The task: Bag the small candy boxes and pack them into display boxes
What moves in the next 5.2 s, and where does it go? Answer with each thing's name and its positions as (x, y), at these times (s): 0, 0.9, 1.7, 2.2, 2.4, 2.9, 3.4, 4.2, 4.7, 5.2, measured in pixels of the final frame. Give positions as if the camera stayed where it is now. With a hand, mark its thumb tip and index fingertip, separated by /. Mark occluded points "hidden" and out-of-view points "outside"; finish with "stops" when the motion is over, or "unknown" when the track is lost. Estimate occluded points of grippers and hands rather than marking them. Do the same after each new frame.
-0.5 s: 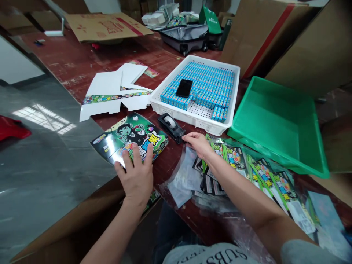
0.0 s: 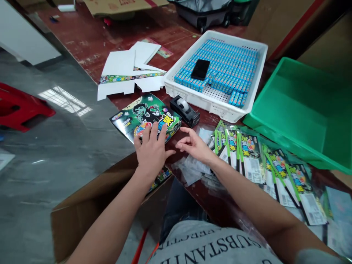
green printed candy display box: (146, 120) (131, 130) (93, 207) (114, 194) (115, 194) (96, 168) hidden hidden hidden hidden
white foldable display box blank with printed side: (130, 78) (130, 78) (130, 78) (130, 78) (130, 78) (130, 78) (122, 76) (124, 86) (126, 105) (151, 150)
left hand: (172, 148)/(167, 126) (141, 128)/(133, 124) (94, 209)/(93, 211) (122, 195)/(119, 195) (140, 190)/(136, 188) (139, 154)/(139, 151) (116, 139)/(123, 143) unknown
right hand: (178, 144)/(180, 131) (170, 139)/(181, 123) (140, 151)/(145, 141) unknown

